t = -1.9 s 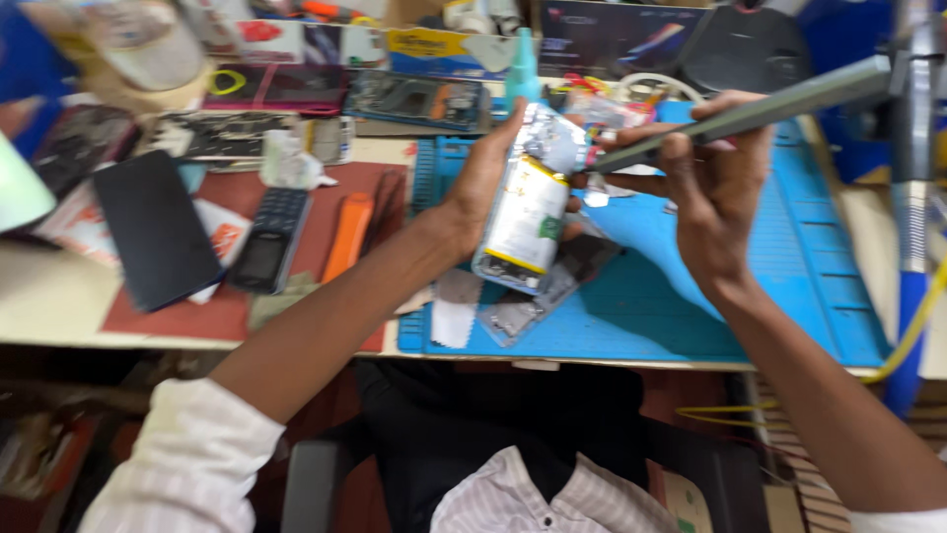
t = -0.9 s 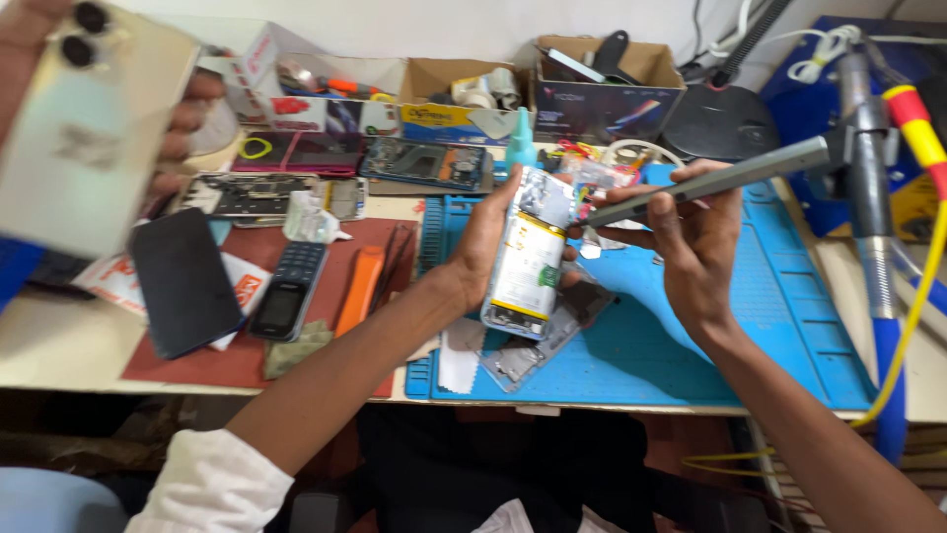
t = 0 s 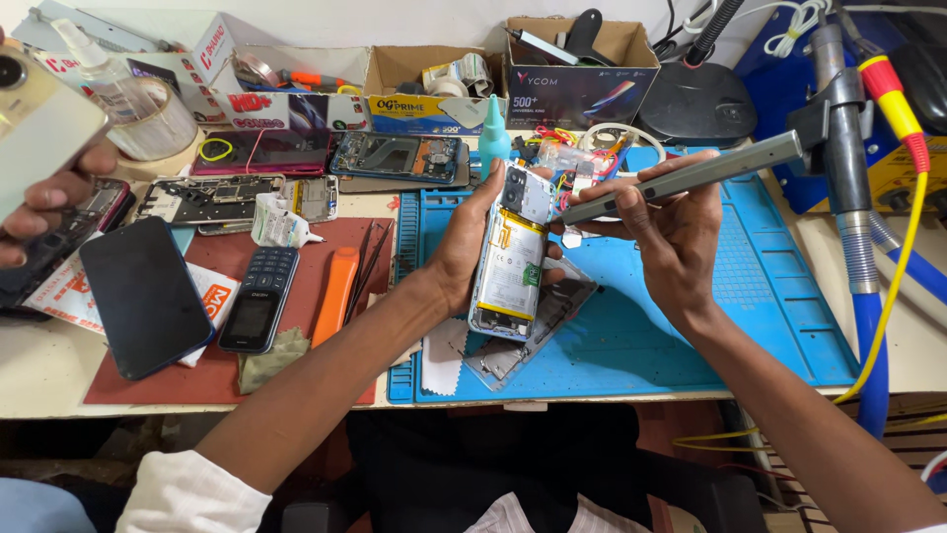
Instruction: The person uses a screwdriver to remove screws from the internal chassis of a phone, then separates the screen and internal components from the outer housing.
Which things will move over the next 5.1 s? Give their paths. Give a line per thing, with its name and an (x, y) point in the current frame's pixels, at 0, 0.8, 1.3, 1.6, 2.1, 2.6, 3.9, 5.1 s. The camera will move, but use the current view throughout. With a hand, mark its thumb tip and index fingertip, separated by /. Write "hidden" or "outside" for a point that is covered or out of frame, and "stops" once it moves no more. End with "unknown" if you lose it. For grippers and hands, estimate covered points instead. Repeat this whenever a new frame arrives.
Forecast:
opened phone with exposed battery: (512, 253) (509, 257) (510, 258) (508, 257) (508, 258) (507, 252) (503, 260) (506, 284)
grey electric screwdriver: (681, 179) (675, 183) (671, 187) (667, 187) (668, 189) (697, 169) (558, 244) (558, 244)
left hand: (490, 160)/(551, 177) (489, 162)/(553, 183) (486, 162)/(550, 182) (485, 159)/(550, 181) (486, 161)/(551, 184) (484, 154)/(548, 176) (480, 159)/(557, 191) (514, 182)/(581, 245)
right hand: (628, 191)/(654, 176) (623, 195)/(647, 180) (621, 194)/(646, 179) (618, 194)/(643, 179) (619, 196)/(643, 181) (638, 183)/(663, 168) (584, 235)/(576, 220) (561, 274)/(559, 253)

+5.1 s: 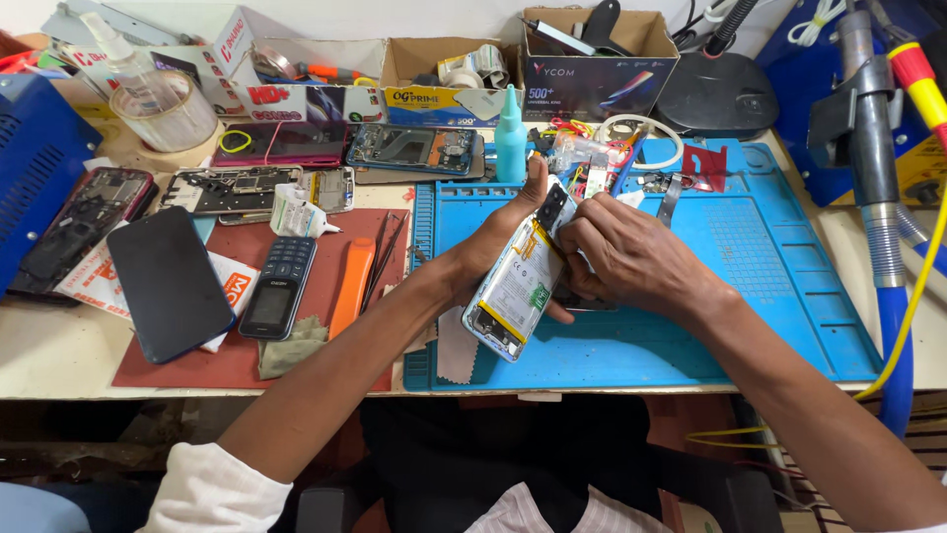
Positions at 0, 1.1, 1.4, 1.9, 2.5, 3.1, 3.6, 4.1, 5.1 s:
opened phone with exposed battery: (519, 272) (497, 226) (500, 230) (508, 238) (507, 239) (509, 265) (511, 268) (509, 268) (515, 274)
grey electric screwdriver: (574, 230) (574, 230) (574, 230) (574, 230) (617, 235) (614, 156) (725, 131) (702, 153) (689, 157)
left hand: (529, 168)/(596, 233) (476, 128)/(542, 155) (484, 133)/(549, 162) (495, 139)/(558, 165) (501, 142)/(559, 165) (504, 148)/(555, 184) (502, 146)/(574, 193) (502, 147)/(578, 193) (506, 157)/(576, 205)
right hand: (576, 263)/(574, 242) (580, 276)/(572, 264) (590, 289)/(588, 275) (592, 279)/(583, 269) (619, 242)/(613, 231) (629, 169)/(591, 169) (700, 134)/(704, 124) (659, 168)/(672, 154) (638, 175)/(655, 156)

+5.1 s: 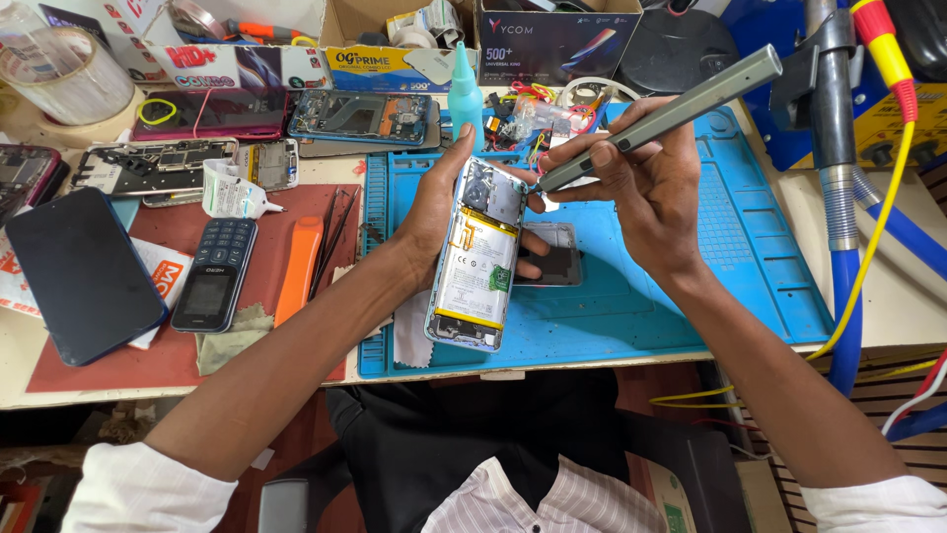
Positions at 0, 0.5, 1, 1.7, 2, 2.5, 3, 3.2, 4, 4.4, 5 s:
opened phone with exposed battery: (476, 255) (477, 256) (477, 255) (478, 255) (476, 253) (478, 251) (478, 252) (472, 246) (403, 207) (374, 209) (397, 192)
grey electric screwdriver: (658, 123) (660, 121) (662, 121) (667, 121) (685, 108) (638, 182) (640, 172) (649, 173) (702, 173) stops
grey phone back cover: (540, 256) (540, 256) (540, 256) (540, 256) (540, 256) (540, 256) (540, 256) (540, 256) (540, 256) (443, 250) (501, 236)
left hand: (461, 126)/(539, 178) (463, 127)/(540, 176) (465, 126)/(539, 175) (465, 125)/(540, 175) (465, 126)/(537, 174) (462, 125)/(537, 171) (463, 125)/(538, 172) (457, 121)/(531, 165) (437, 77)/(498, 149) (380, 80)/(452, 140) (403, 58)/(483, 117)
right hand: (603, 145)/(621, 123) (604, 144)/(623, 121) (607, 144)/(623, 124) (613, 144)/(627, 119) (640, 122)/(654, 107) (620, 197)/(640, 172) (616, 177)/(652, 138) (622, 193)/(628, 160) (588, 176)/(595, 161) (472, 289)/(470, 166) (555, 274)/(550, 165)

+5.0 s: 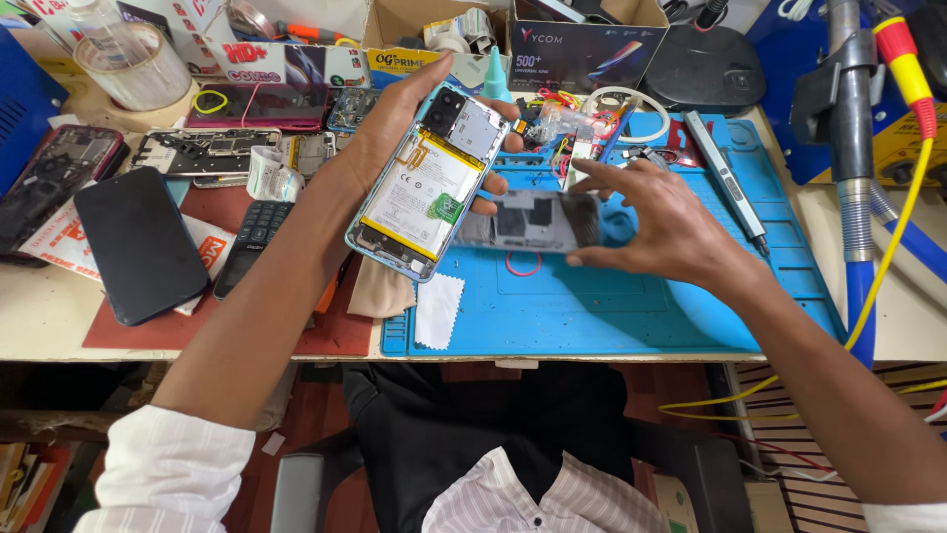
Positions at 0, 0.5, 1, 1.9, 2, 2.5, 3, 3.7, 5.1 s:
opened phone with exposed battery: (428, 181) (436, 209) (423, 225) (485, 233) (479, 228) (371, 183) (410, 215) (479, 238) (478, 235)
grey phone back cover: (525, 221) (528, 306) (521, 287) (521, 267) stops
black tweezers: (366, 216) (366, 216) (366, 216) (366, 216) (366, 216) hidden hidden (662, 147) (646, 174)
left hand: (442, 54)/(513, 114) (496, 102)/(533, 177) (505, 131)/(514, 199) (494, 108)/(565, 162) (489, 100)/(565, 154) (404, 52)/(476, 124) (462, 69)/(523, 174) (503, 122)/(561, 167) (488, 114)/(547, 155)
right hand: (574, 268)/(575, 163) (594, 348)/(571, 239) (579, 323)/(536, 219) (581, 198)/(585, 181) (579, 192)/(588, 177) (422, 211)/(406, 204) (450, 199)/(432, 172) (618, 170)/(623, 155) (597, 181)/(609, 177)

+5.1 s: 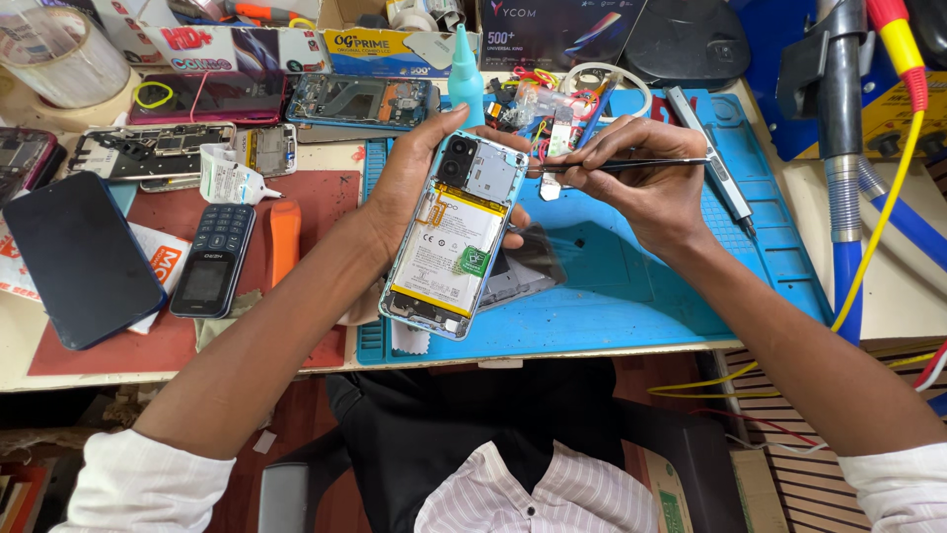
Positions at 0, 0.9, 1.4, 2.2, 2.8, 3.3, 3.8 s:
opened phone with exposed battery: (454, 234) (453, 240) (453, 239) (436, 221) (442, 224) (460, 231) (463, 235)
black tweezers: (629, 163) (617, 183) (616, 175) (613, 196) (621, 152) (572, 214) (572, 214)
left hand: (457, 103)/(524, 145) (459, 112)/(522, 152) (459, 113)/(525, 148) (436, 98)/(500, 137) (444, 101)/(509, 139) (463, 108)/(521, 149) (468, 99)/(522, 143)
right hand: (578, 171)/(590, 166) (564, 185)/(582, 183) (571, 173)/(593, 175) (566, 226)/(585, 217) (588, 162)/(588, 133) (597, 158)/(590, 133) (701, 177)/(725, 140)

